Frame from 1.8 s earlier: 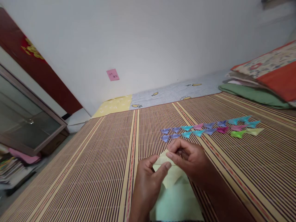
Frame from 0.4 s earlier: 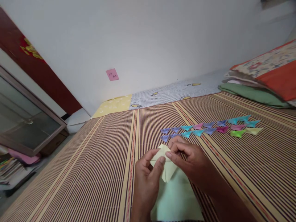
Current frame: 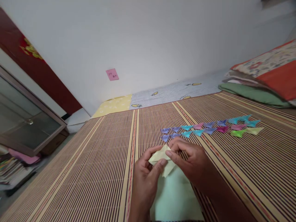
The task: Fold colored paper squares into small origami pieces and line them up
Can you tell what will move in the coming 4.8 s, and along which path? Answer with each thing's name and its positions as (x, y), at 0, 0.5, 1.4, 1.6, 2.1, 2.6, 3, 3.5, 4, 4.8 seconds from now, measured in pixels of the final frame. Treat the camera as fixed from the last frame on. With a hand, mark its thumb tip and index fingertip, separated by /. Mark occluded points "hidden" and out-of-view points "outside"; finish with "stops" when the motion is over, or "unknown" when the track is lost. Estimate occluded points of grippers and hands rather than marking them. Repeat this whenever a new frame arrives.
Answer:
pale yellow origami paper: (164, 159) (164, 159) (165, 170) (166, 170) (166, 170) (167, 173) (168, 175) (165, 168) (163, 166) (170, 178)
left hand: (166, 157)/(162, 149) (160, 155)/(159, 156) (162, 156)/(164, 157) (163, 157)/(161, 156) (162, 156)/(163, 163) (163, 157)/(163, 166) (164, 158)/(163, 166) (160, 153)/(160, 161) (156, 153)/(156, 160) (166, 157)/(166, 167)
right hand: (168, 150)/(173, 160) (168, 149)/(174, 160) (163, 157)/(173, 167) (163, 157)/(174, 168) (163, 158)/(172, 168) (163, 159)/(173, 169) (163, 160)/(176, 169) (165, 158)/(169, 159) (164, 159)/(171, 170) (164, 152)/(167, 161)

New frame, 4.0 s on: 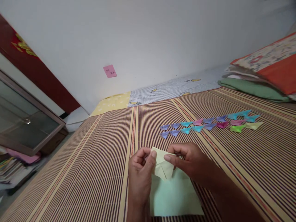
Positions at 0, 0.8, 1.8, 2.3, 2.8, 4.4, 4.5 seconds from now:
pale yellow origami paper: (163, 163) (169, 174) (173, 159) (168, 159) (165, 164) (179, 190) (180, 191)
left hand: (155, 150)/(155, 156) (166, 154)/(166, 163) (169, 162)/(169, 164) (168, 158)/(168, 160) (168, 158)/(165, 165) (176, 170)/(181, 178) (175, 170)/(182, 185)
right hand: (163, 156)/(171, 166) (164, 149)/(167, 158) (176, 140)/(176, 146) (172, 142)/(173, 149) (162, 152)/(165, 156) (181, 170)/(175, 171) (181, 170)/(180, 172)

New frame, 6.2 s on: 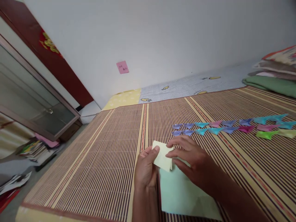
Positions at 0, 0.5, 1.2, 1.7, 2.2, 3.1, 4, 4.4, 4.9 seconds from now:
pale yellow origami paper: (162, 156) (159, 153) (158, 150) (156, 150) (159, 155) (153, 158) (160, 153) (165, 153) (164, 154)
left hand: (162, 145)/(162, 147) (157, 143)/(153, 144) (154, 143)/(152, 143) (153, 141)/(151, 143) (158, 146)/(159, 150) (154, 148)/(155, 152) (165, 150)/(165, 154) (165, 151)/(172, 156) (169, 153)/(173, 154)
right hand: (174, 155)/(168, 160) (174, 151)/(175, 152) (169, 155)/(170, 160) (173, 149)/(168, 148) (172, 159)/(161, 156) (163, 162)/(157, 165) (167, 155)/(169, 164) (170, 153)/(174, 161) (171, 151)/(174, 158)

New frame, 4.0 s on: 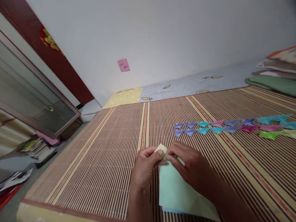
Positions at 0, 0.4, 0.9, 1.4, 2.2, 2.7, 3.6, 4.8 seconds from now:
pale yellow origami paper: (161, 152) (167, 152) (166, 153) (167, 153) (168, 156) (169, 155) (170, 154) (173, 152)
left hand: (166, 149)/(166, 153) (167, 149)/(173, 155) (170, 151)/(174, 153) (177, 159)/(175, 156) (176, 154)/(178, 160) (176, 152)/(179, 157) (167, 146)/(174, 160) (170, 147)/(175, 159)
right hand: (168, 154)/(170, 163) (171, 151)/(175, 160) (173, 150)/(176, 157) (174, 149)/(179, 158) (174, 152)/(179, 161) (174, 150)/(178, 157) (174, 151)/(176, 151) (172, 151)/(174, 148)

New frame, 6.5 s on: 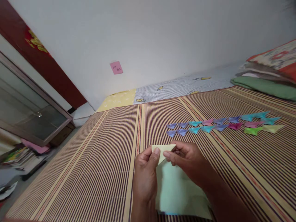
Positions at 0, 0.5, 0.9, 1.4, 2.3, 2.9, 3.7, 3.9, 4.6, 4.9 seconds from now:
pale yellow origami paper: (162, 151) (162, 155) (166, 155) (169, 159) (165, 151) (160, 149) (169, 152) (171, 157) (171, 153) (177, 156)
left hand: (160, 147)/(165, 149) (161, 148)/(168, 156) (163, 150)/(163, 155) (166, 150)/(164, 159) (160, 148)/(159, 159) (157, 145)/(156, 152) (169, 151)/(168, 156) (167, 150)/(171, 164) (167, 145)/(167, 158) (171, 147)/(170, 159)
right hand: (164, 152)/(167, 158) (169, 149)/(170, 168) (167, 154)/(175, 163) (165, 159)/(174, 165) (164, 161)/(169, 168) (163, 163)/(172, 170) (169, 149)/(174, 155) (169, 146)/(176, 157) (172, 141)/(177, 153) (169, 146)/(174, 159)

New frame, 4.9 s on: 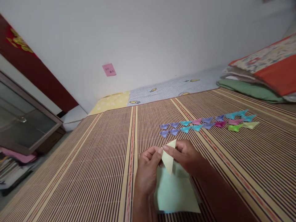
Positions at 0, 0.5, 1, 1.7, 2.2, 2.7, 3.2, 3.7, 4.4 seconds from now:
pale yellow origami paper: (169, 156) (156, 147) (158, 150) (163, 151) (165, 151) (166, 149) (168, 144) (163, 147) (160, 150)
left hand: (163, 147)/(162, 159) (154, 144)/(153, 152) (155, 144)/(155, 153) (160, 145)/(159, 149) (160, 144)/(161, 155) (160, 142)/(164, 147) (169, 150)/(161, 137) (165, 147)/(169, 150) (159, 150)/(161, 157)
right hand: (161, 146)/(166, 159) (157, 161)/(167, 166) (160, 159)/(172, 165) (167, 146)/(166, 147) (165, 149)/(161, 141) (171, 144)/(164, 145) (174, 141)/(165, 140) (170, 145)/(161, 144) (166, 150)/(159, 148)

